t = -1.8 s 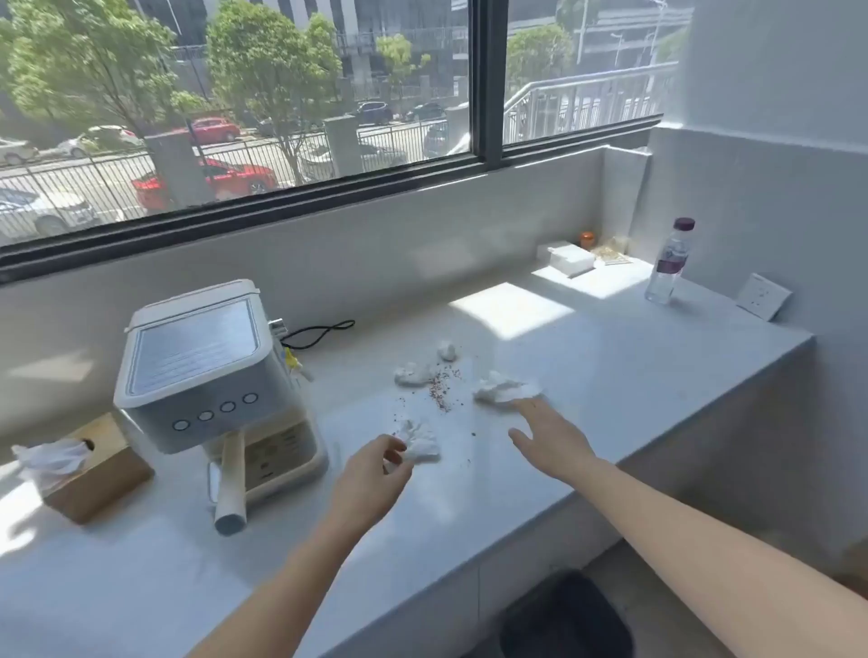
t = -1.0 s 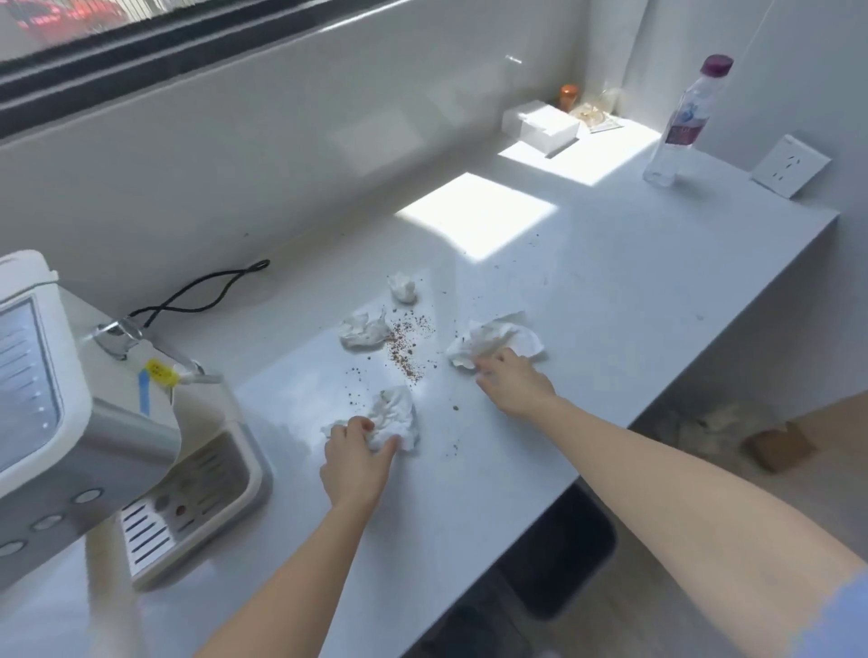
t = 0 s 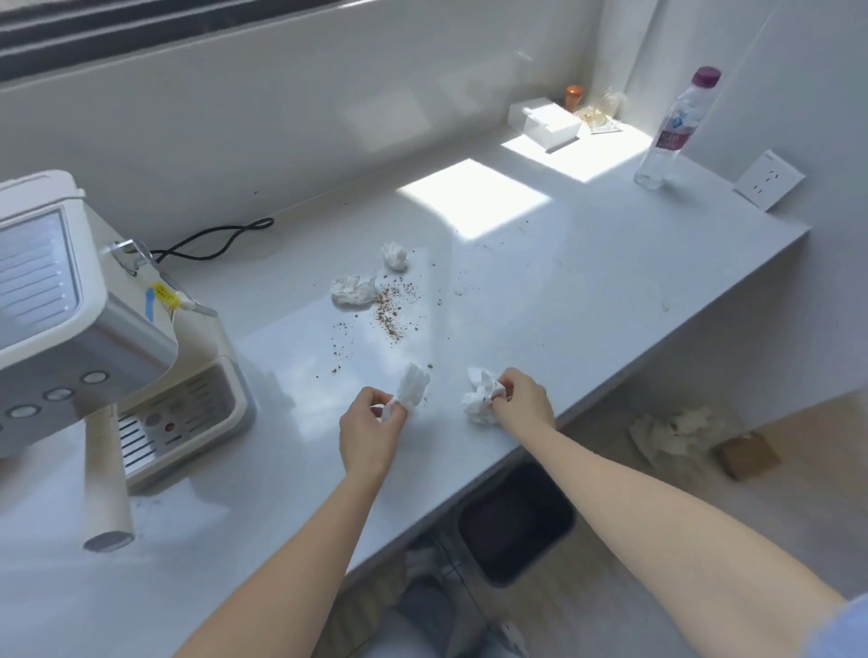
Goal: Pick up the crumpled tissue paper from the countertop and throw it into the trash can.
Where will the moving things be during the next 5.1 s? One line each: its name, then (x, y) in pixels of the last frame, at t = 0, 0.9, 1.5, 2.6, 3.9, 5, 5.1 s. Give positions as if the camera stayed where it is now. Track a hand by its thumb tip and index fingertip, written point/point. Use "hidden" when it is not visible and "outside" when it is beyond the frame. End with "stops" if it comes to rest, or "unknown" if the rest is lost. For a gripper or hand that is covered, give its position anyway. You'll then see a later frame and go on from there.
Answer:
crumpled white tissue: (408, 389) (568, 494) (528, 514) (549, 591) hidden hidden hidden
large crumpled white tissue: (483, 395) (576, 481) (545, 503) (516, 517) stops
medium crumpled tissue wad: (354, 290) (354, 290) (354, 290) (354, 290) (363, 294) (463, 317) (496, 337)
small crumpled tissue ball: (395, 256) (395, 256) (395, 256) (395, 256) (390, 261) (471, 318) (501, 337)
left hand: (400, 402)/(392, 408) (567, 498)/(567, 494) (529, 527)/(515, 486) (569, 359)/(548, 292) (363, 297)/(359, 282) (456, 318)/(466, 313) (491, 340)/(501, 335)
right hand: (500, 394)/(497, 396) (596, 490)/(599, 508) (560, 492)/(552, 505) (576, 343)/(590, 297) (392, 255)/(386, 250) (480, 314)/(469, 307) (511, 332)/(498, 330)

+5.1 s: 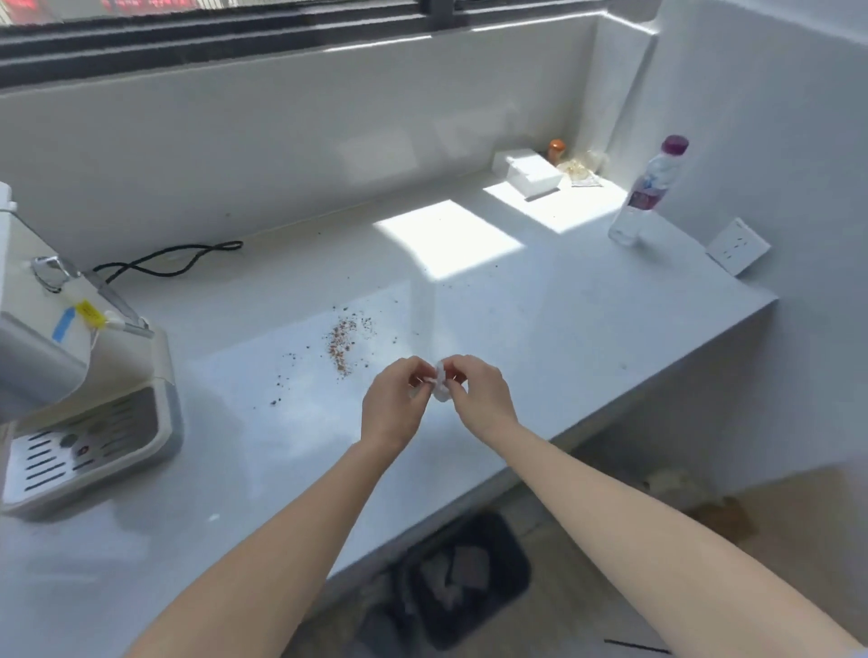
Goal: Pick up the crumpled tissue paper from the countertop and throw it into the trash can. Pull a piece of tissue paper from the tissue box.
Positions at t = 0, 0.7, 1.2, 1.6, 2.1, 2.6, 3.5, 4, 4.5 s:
medium crumpled tissue wad: (434, 383) (496, 589) (474, 570) hidden hidden hidden hidden hidden hidden
small crumpled tissue ball: (443, 383) (510, 594) (490, 563) hidden hidden hidden hidden hidden hidden
left hand: (427, 386)/(436, 381) (491, 587)/(497, 589) (467, 572)/(474, 568) (473, 573)/(473, 542) (527, 542)/(526, 491) (437, 449)/(398, 374) outside outside outside
right hand: (450, 379)/(437, 376) (508, 595)/(494, 589) (499, 573)/(489, 552) (503, 570)/(504, 548) (538, 509)/(542, 478) (452, 425)/(466, 361) outside outside outside

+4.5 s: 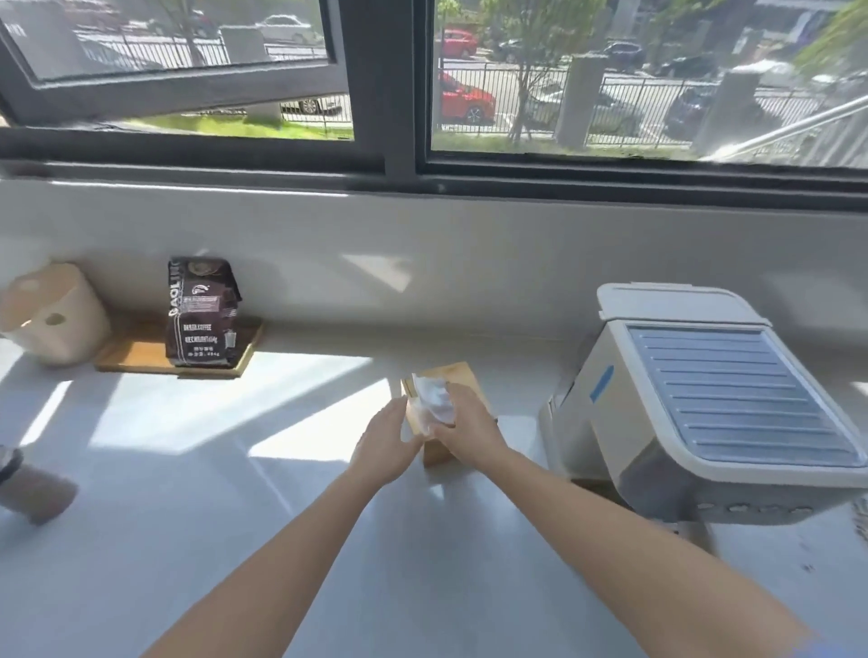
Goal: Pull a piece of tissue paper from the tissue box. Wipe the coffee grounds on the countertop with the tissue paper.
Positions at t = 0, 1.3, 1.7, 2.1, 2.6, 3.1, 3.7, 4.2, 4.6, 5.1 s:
white tissue sheet: (433, 400) (402, 346) (426, 414) (429, 412) (430, 400) (423, 408) (630, 531) outside outside outside
left hand: (426, 429)/(416, 401) (440, 419)/(429, 385) unknown
right hand: (431, 419)/(443, 386) (432, 323)/(425, 319) (454, 394)/(446, 394) (454, 386)/(449, 390) (458, 378)/(454, 379) (423, 409)/(428, 392) (631, 491)/(602, 438) outside outside outside

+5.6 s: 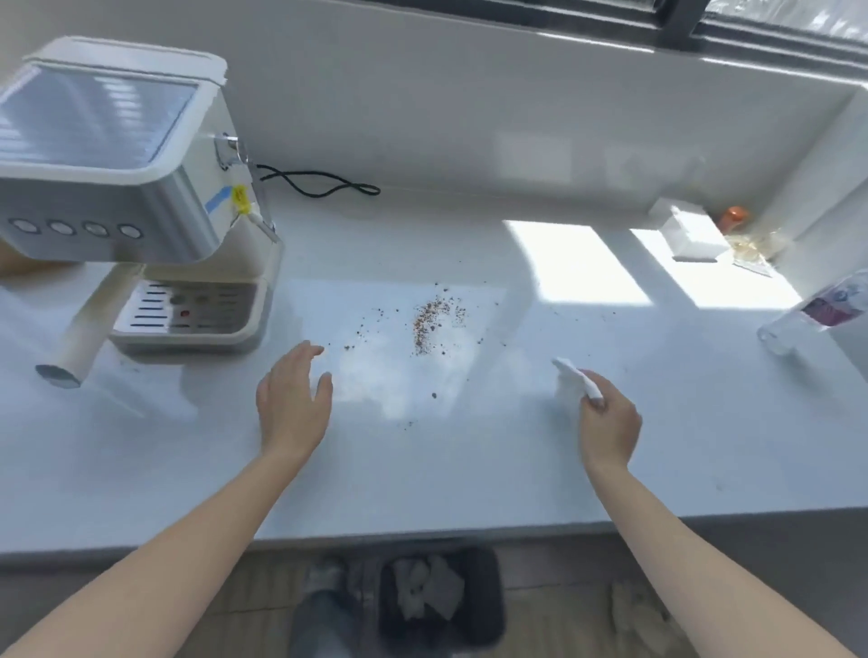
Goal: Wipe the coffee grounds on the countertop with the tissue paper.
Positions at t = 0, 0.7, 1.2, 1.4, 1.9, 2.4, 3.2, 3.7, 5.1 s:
white tissue sheet: (578, 381) (412, 421) (549, 330) (511, 307) (446, 363) (465, 266) (398, 382) (439, 338) (426, 358)
left hand: (321, 375)/(320, 351) (287, 409)/(285, 377) (288, 409)/(283, 376) (291, 409)/(283, 375) (295, 366)/(289, 342) (283, 375)/(276, 349) stops
right hand: (598, 404)/(579, 373) (424, 446)/(405, 418) (542, 353)/(543, 332) (504, 326)/(509, 311) (459, 388)/(445, 359) (464, 281)/(463, 273) (415, 403)/(392, 386) (468, 337)/(456, 319) (435, 390)/(417, 363)

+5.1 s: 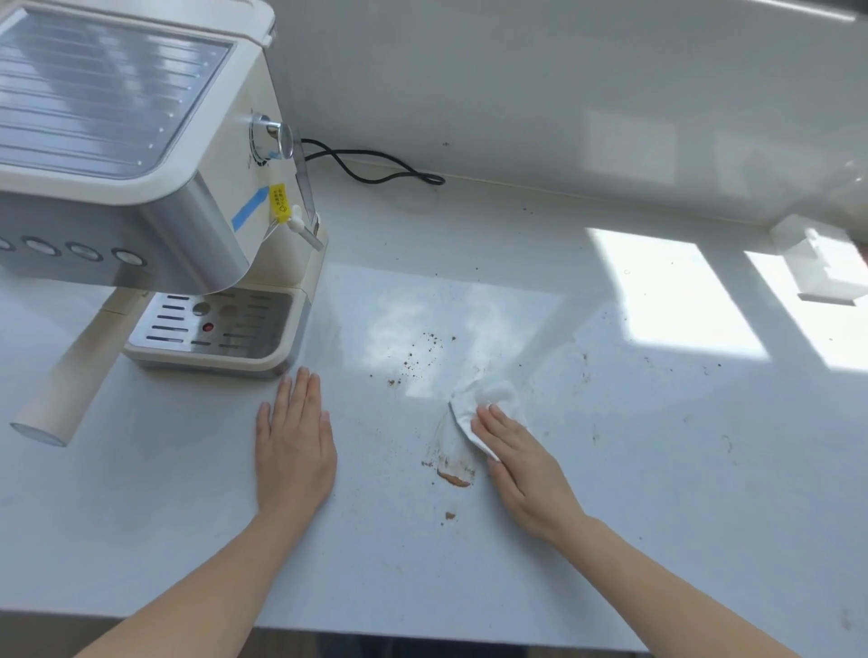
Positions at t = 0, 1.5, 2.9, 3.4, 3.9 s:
white tissue sheet: (484, 411) (392, 360) (352, 359) (355, 455) (389, 440)
left hand: (316, 414)/(309, 375) (319, 415)/(309, 375) (310, 409)/(306, 372) (329, 420)/(323, 386) (379, 434)/(376, 430)
right hand: (492, 453)/(473, 417) (408, 390)/(384, 371) (369, 383)/(343, 373) (377, 468)/(337, 477) (415, 427)/(396, 415)

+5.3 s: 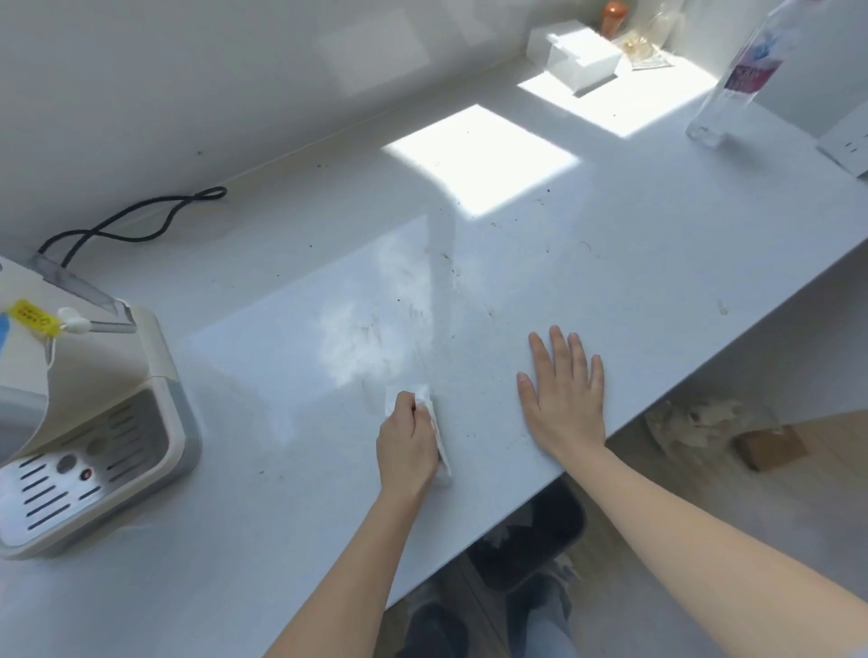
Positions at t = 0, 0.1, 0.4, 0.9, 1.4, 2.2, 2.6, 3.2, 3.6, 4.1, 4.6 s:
white tissue sheet: (422, 427) (428, 425) (368, 442) (294, 441) (406, 441) (315, 447) (283, 436) (335, 347) (390, 415) (299, 422) (311, 322)
left hand: (414, 405)/(418, 425) (421, 401)/(428, 421) (340, 422)/(352, 435) (295, 436)/(281, 460) (389, 416)/(405, 418) (298, 415)/(318, 413) (323, 453)/(310, 416) (386, 343)/(346, 330) (441, 428)/(402, 389) (326, 430)/(298, 396) (353, 321)/(321, 298)

